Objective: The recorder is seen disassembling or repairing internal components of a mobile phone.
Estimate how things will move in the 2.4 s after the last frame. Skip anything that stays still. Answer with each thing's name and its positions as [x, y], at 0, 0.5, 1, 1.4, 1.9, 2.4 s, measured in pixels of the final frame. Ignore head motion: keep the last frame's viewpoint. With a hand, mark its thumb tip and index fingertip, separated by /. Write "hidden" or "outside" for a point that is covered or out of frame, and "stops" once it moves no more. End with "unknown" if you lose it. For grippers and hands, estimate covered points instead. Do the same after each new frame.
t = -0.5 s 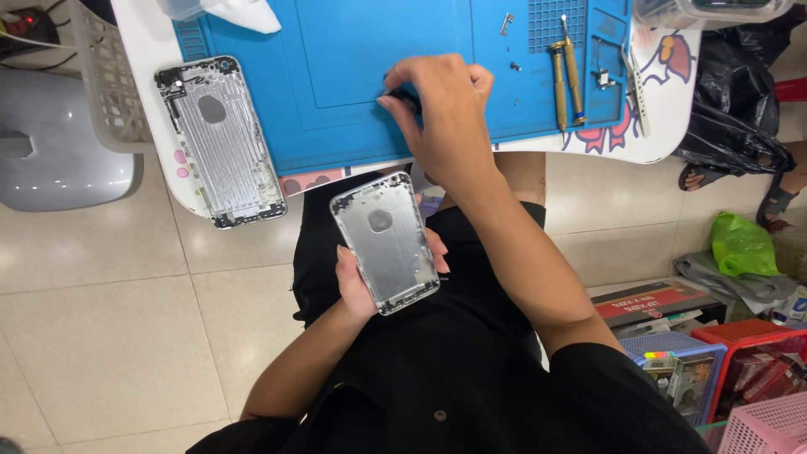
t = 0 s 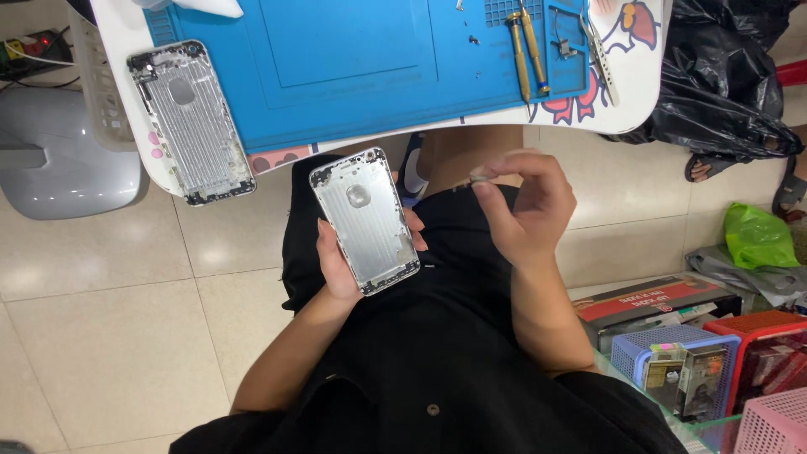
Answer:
silver phone back housing: [364, 221] [441, 217] [404, 191] [398, 185] [380, 178] [379, 183]
small dark phone component: [474, 182] [440, 300] [376, 264] hidden hidden hidden
left hand: [314, 219]/[391, 175] [394, 210]/[465, 205] [358, 183]/[428, 175] [346, 169]/[423, 167] [328, 167]/[401, 138] [321, 175]/[412, 170]
right hand: [474, 180]/[494, 170] [451, 297]/[451, 288] [388, 274]/[378, 262] [384, 266]/[364, 249] [383, 269]/[359, 254] [386, 277]/[365, 268]

